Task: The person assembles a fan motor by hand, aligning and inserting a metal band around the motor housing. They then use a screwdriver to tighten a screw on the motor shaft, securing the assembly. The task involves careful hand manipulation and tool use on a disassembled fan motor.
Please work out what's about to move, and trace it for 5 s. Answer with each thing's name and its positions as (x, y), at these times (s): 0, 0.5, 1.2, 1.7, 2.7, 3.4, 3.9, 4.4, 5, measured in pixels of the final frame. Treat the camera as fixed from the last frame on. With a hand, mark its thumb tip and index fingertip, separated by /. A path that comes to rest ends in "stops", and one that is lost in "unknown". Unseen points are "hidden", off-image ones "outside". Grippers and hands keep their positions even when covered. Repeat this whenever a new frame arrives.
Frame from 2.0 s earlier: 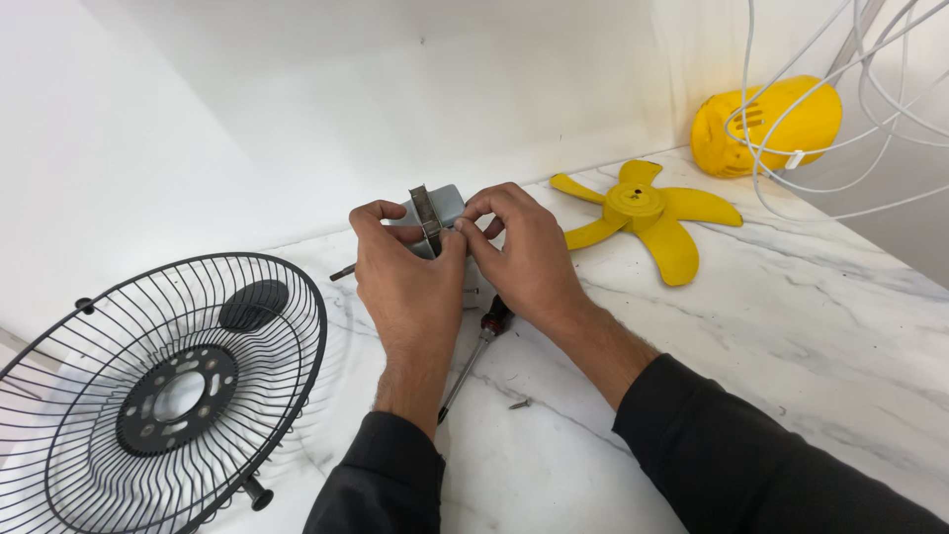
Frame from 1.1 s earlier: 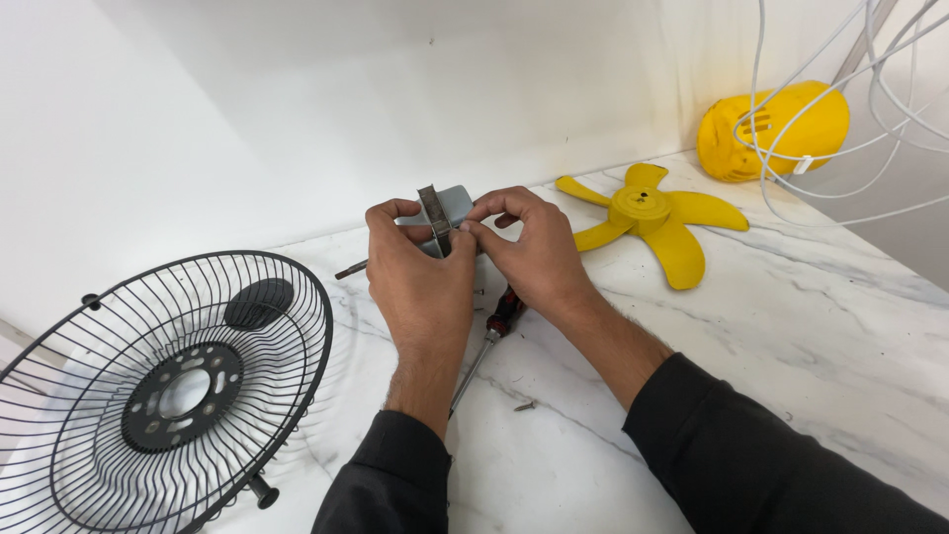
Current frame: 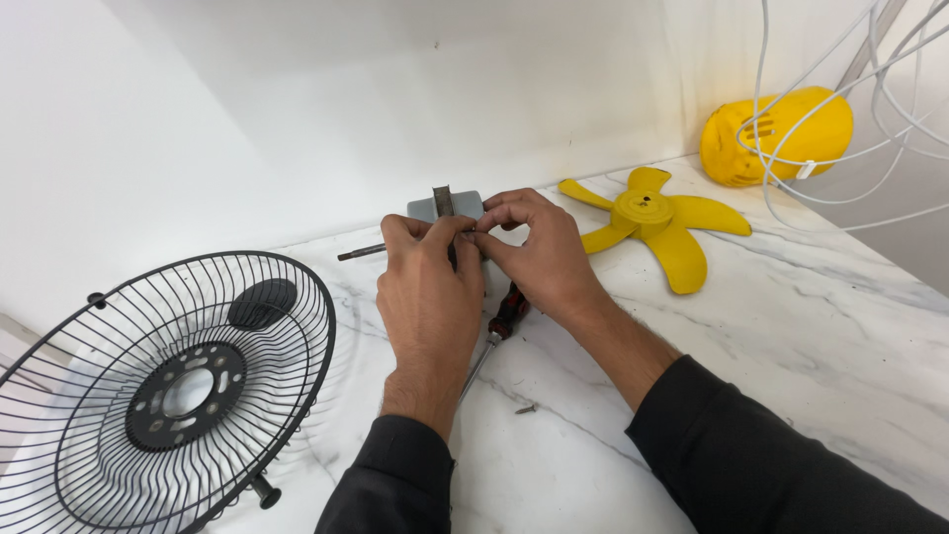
small metal nut: hidden hidden hidden hidden hidden hidden (462, 229) (463, 228) (352, 419)
left hand: (461, 239)/(463, 231) (465, 242)/(466, 233) (469, 237)/(468, 230) (467, 236)/(463, 231) (466, 234)/(463, 227) (465, 237)/(462, 237) (463, 238)/(436, 223) stops

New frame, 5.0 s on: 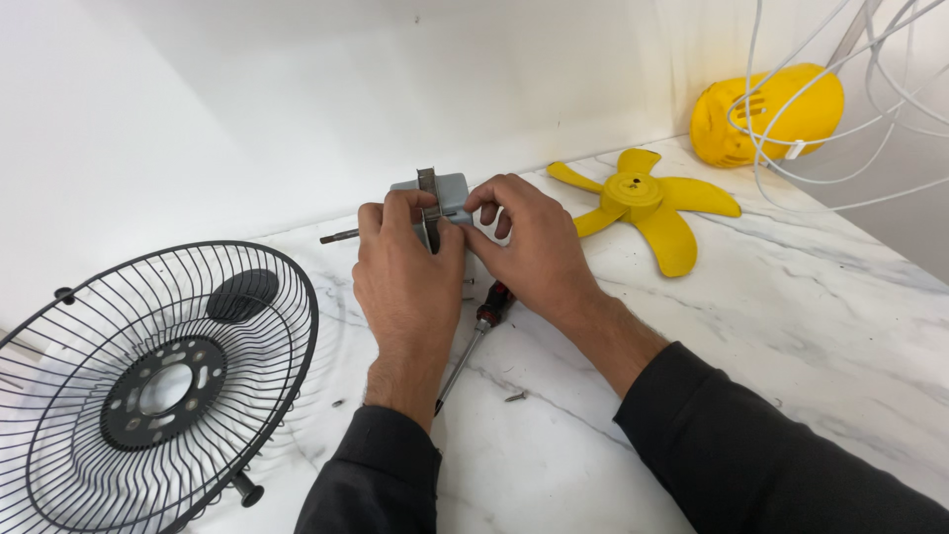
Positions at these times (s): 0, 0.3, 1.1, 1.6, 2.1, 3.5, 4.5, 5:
left hand: (445, 225)/(425, 210) (433, 224)/(411, 208) (436, 225)/(411, 208) (435, 223)/(413, 208) (432, 224)/(416, 211) (434, 223)/(420, 216) (429, 214)/(417, 209) (426, 217)/(414, 211)
right hand: (464, 235)/(471, 212) (438, 333)/(442, 303) (477, 295)/(451, 296) (486, 238)/(472, 234) (478, 261)/(462, 257) (484, 294)/(452, 289) (492, 263)/(486, 252) (486, 298)/(472, 282)

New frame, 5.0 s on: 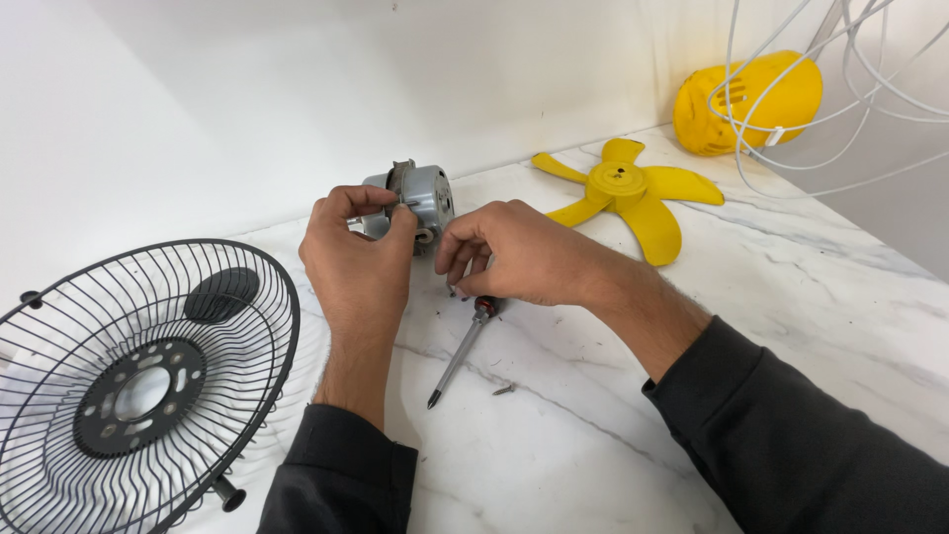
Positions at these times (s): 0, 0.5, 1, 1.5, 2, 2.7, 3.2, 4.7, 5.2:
grey metal fan motor: (408, 203) (408, 204) (430, 223) (407, 209) (401, 209) (396, 207) (397, 208) (398, 207) (403, 203)
left hand: (401, 212)/(389, 207) (402, 222)/(386, 207) (421, 237)/(408, 224) (403, 222)/(389, 210) (413, 226)/(393, 213) (416, 216)/(394, 211) (418, 222)/(402, 214) (415, 221)/(411, 205) (415, 216)/(417, 206)
right hand: (464, 292)/(450, 276) (411, 329)/(413, 304) (343, 440)/(351, 403) (382, 317)/(389, 307) (441, 217)/(438, 209) (425, 212)/(424, 202) (430, 219)/(433, 210) stops

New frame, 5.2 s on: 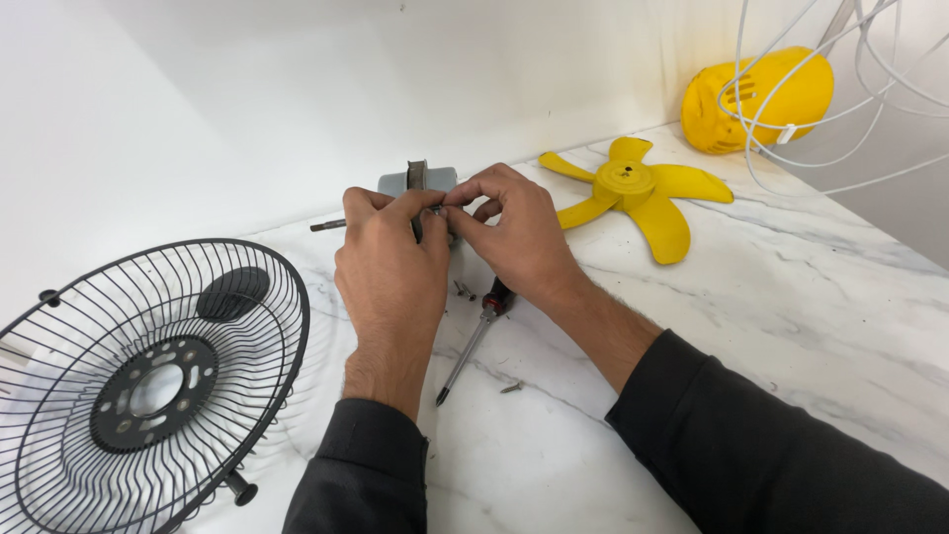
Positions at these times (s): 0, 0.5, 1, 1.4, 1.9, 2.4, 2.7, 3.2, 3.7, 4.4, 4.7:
left hand: (431, 214)/(433, 203) (426, 215)/(428, 211) (430, 216)/(431, 212) (433, 215)/(433, 206) (431, 220)/(419, 211) (436, 216)/(400, 194) (436, 217)/(401, 191) (434, 217)/(401, 193) (436, 218)/(401, 197) (402, 215)/(394, 187) (405, 218)/(395, 183)

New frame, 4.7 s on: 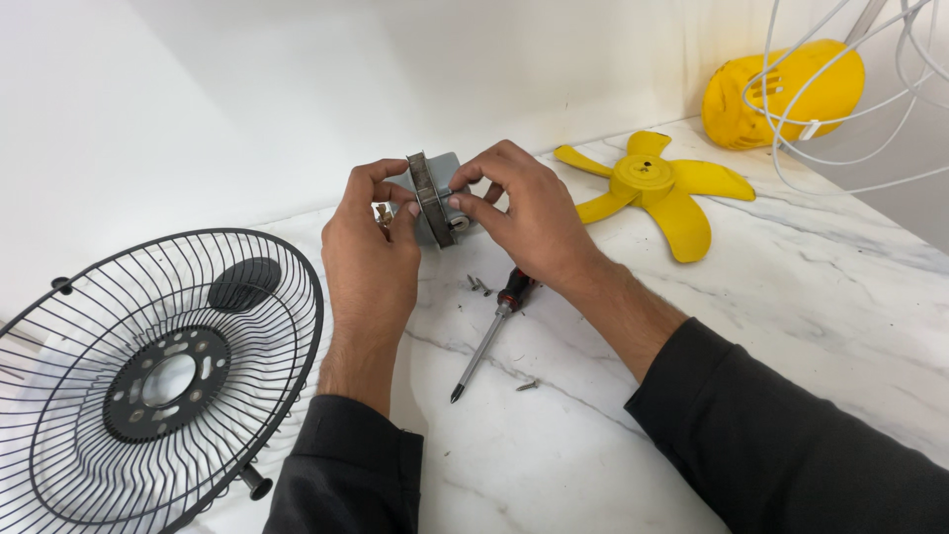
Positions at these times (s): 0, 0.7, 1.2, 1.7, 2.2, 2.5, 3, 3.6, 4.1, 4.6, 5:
left hand: (410, 209)/(401, 173) (418, 209)/(405, 172) (422, 211)/(405, 167) (425, 211)/(403, 159) (422, 215)/(398, 157) (425, 216)/(397, 162) (420, 212)/(397, 159) (420, 219)/(397, 149) (421, 218)/(391, 152) (413, 218)/(378, 151) (415, 211)/(384, 156)

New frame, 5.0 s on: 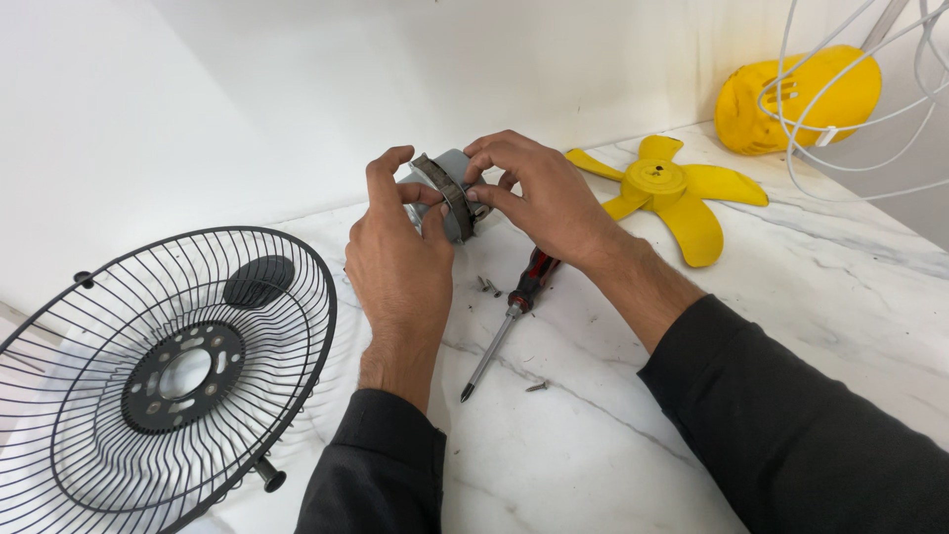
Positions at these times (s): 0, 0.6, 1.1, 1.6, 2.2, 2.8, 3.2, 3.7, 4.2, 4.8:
small metal nut: (466, 188) (463, 191) (461, 189) (464, 188) (460, 191) (455, 193) (449, 197) stops
left hand: (431, 211)/(402, 156) (430, 219)/(390, 153) (428, 220)/(397, 151) (435, 219)/(393, 148) (420, 219)/(382, 146) (414, 217)/(381, 147) (411, 216)/(377, 165) (441, 205)/(411, 183) (439, 205)/(410, 179) (438, 202)/(401, 171)
right hand: (467, 194)/(471, 182) (471, 205)/(471, 188) (467, 197)/(465, 179) (469, 197)/(467, 181) (463, 205)/(467, 184) (459, 205)/(465, 189) (452, 210)/(460, 194) stops

